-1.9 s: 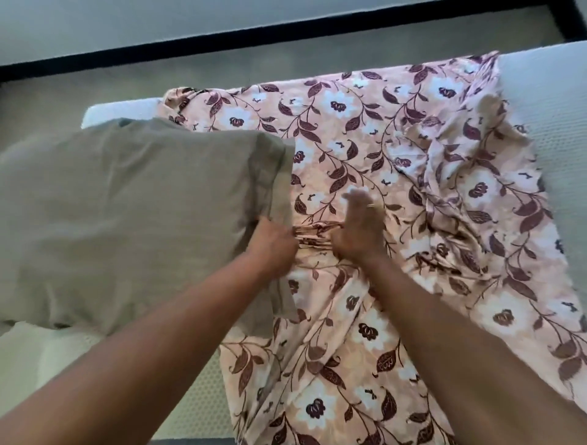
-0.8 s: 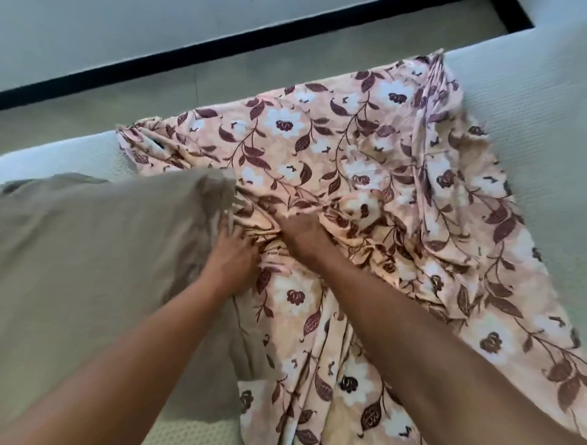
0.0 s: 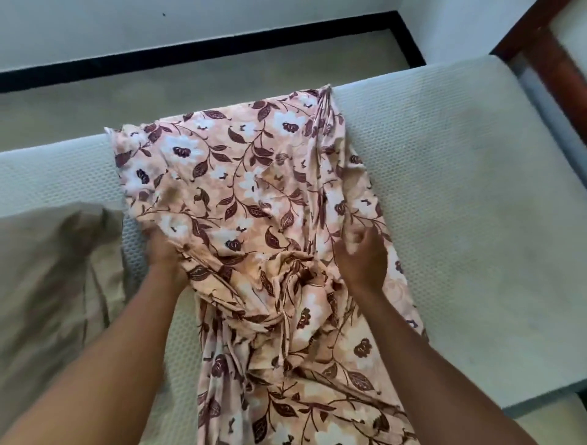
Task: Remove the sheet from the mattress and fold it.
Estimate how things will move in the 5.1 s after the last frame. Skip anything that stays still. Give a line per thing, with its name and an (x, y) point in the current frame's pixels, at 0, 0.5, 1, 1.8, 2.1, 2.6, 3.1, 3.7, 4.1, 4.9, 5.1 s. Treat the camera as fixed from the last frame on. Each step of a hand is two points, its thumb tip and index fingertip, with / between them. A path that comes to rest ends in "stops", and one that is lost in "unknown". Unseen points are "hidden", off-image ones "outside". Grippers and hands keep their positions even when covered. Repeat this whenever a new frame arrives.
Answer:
pink floral bed sheet: (284, 261) (273, 266) (266, 256) (276, 276) (288, 269) (296, 286) (287, 285) (279, 287) (262, 341) outside outside
left hand: (156, 213)/(180, 226) (224, 240)/(230, 248) (170, 206)/(170, 204) (218, 239)/(221, 248) (303, 302)/(306, 297) (302, 239)/(303, 246) (253, 302)/(258, 315) (293, 325)/(292, 337) (213, 336)/(199, 338) outside outside
right hand: (339, 239)/(353, 235) (279, 216)/(273, 204) (302, 185)/(301, 197) (317, 216)/(320, 219) (332, 231)/(356, 208) (328, 255)/(325, 252) (370, 218)/(372, 224) (307, 288)/(305, 288) (281, 369)/(284, 366) outside outside

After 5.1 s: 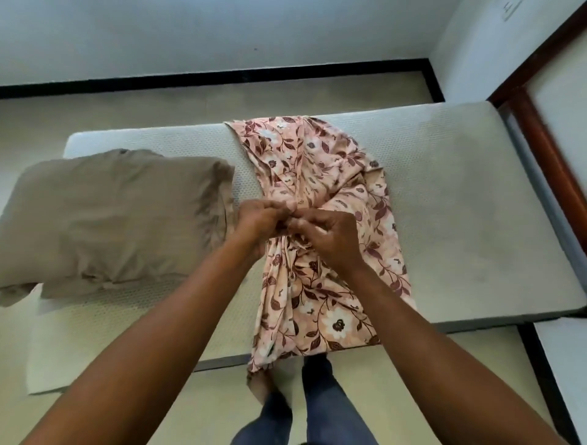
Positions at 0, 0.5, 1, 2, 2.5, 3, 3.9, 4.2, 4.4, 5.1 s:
pink floral bed sheet: (316, 248) (323, 268) (334, 323) outside hidden hidden hidden hidden hidden hidden
left hand: (292, 209)/(291, 213) (318, 220)/(316, 223) (307, 235)/(311, 208) unknown
right hand: (297, 220)/(295, 216) (308, 229)/(317, 215) (406, 266)/(394, 227) outside unknown

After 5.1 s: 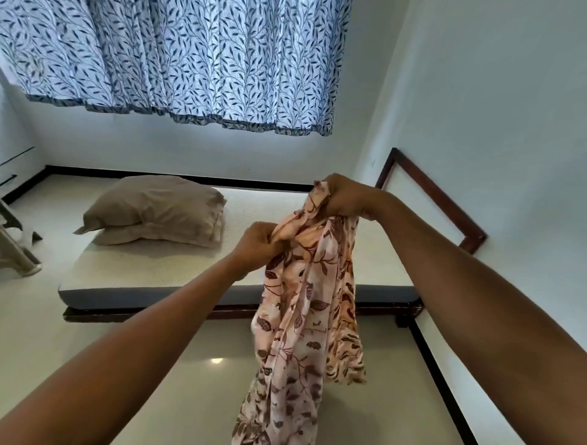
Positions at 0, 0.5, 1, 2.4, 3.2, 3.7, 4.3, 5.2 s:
pink floral bed sheet: (303, 317) (287, 306) (291, 318) (307, 337) (318, 324) (287, 343) (293, 330) (288, 328)
left hand: (297, 241)/(288, 246) (273, 259)/(257, 268) (277, 266)/(284, 271) (306, 307)/(313, 298) (305, 285)/(307, 281) (240, 296)/(240, 300) (244, 302)/(238, 309) (271, 252)/(281, 258)
right hand: (311, 222)/(311, 213) (302, 168)/(316, 189) (294, 179)/(310, 201) (307, 174)/(305, 193) (311, 173)/(322, 195) (304, 226)/(326, 240) (316, 236)/(327, 238) (304, 236)/(306, 246)

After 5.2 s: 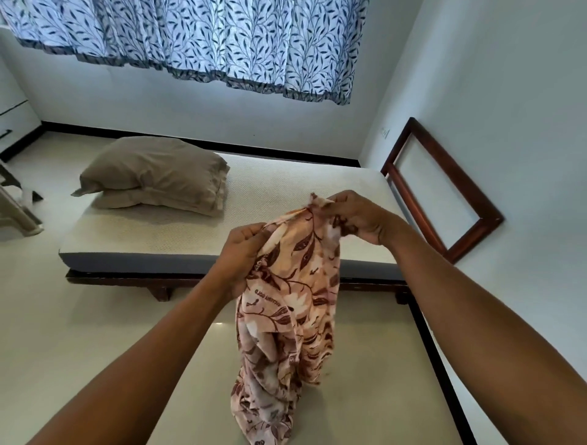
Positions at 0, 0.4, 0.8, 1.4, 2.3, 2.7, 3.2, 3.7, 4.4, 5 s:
pink floral bed sheet: (289, 312) (268, 314) (272, 324) (263, 344) (264, 328) (258, 296) (224, 294) (213, 320) (242, 275) (256, 282)
left hand: (274, 230)/(284, 237) (265, 234)/(269, 241) (265, 241)/(256, 216) (254, 251)/(251, 232) (274, 248)/(274, 236) (241, 202)/(245, 204) (223, 199)/(227, 206) (227, 206)/(233, 211) (197, 217)/(183, 195) (244, 236)/(220, 218)
right hand: (312, 214)/(314, 224) (291, 210)/(294, 216) (304, 215)/(307, 214) (271, 254)/(275, 251) (281, 225)/(277, 223) (273, 200)/(273, 195) (234, 186)/(242, 189) (239, 192)/(251, 206) (273, 86)/(276, 93) (273, 77)/(277, 84)

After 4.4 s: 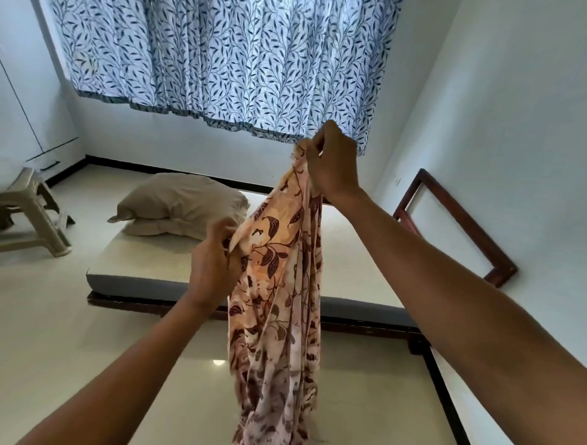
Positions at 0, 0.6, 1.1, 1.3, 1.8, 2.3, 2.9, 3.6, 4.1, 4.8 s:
pink floral bed sheet: (277, 298) (288, 306) (302, 304) (299, 307) (314, 306) (300, 313) (290, 330) (297, 363) (303, 367) (292, 359)
left hand: (242, 244)/(235, 225) (278, 264)/(258, 247) (291, 277)/(279, 249) (272, 276)/(262, 247) (297, 273)/(293, 242) (266, 263)/(269, 236) (258, 265)/(264, 233) (281, 294)/(298, 265) (289, 301)/(307, 264) (263, 294)/(276, 257)
right hand: (314, 143)/(316, 149) (316, 137)/(318, 142) (324, 137)/(334, 146) (343, 153)/(350, 161) (362, 153)/(371, 162) (368, 184)/(375, 189) (363, 219)/(363, 218) (305, 280)/(306, 267) (317, 294)/(308, 289) (318, 294)/(323, 301)

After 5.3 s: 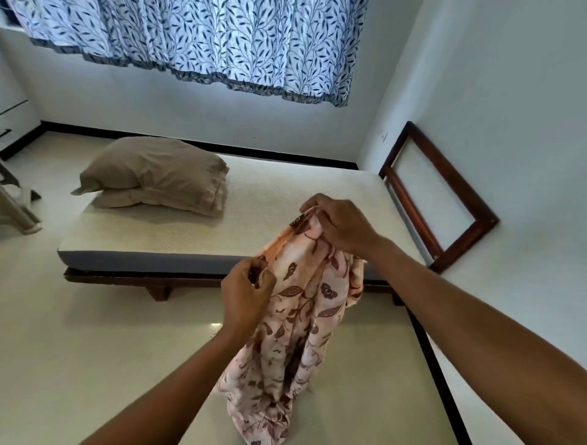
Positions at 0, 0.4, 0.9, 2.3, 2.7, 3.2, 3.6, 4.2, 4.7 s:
pink floral bed sheet: (293, 317) (304, 310) (296, 292) (254, 240) (288, 231) (313, 238) (307, 253) (288, 281) (287, 295)
left hand: (272, 272)/(271, 268) (301, 276)/(296, 284) (270, 257)/(265, 264) (206, 248)/(198, 237) (241, 354)/(244, 338) (202, 329)/(189, 316) (179, 304)/(179, 307) (189, 106)/(184, 117) (251, 145)/(270, 131)
right hand: (320, 208)/(303, 206) (327, 185)/(314, 192) (333, 163)/(337, 171) (345, 102)/(337, 95) (348, 99)/(339, 101) (396, 118)/(389, 123) (386, 134)/(380, 138) (372, 146)/(366, 153) (330, 167)/(338, 180)

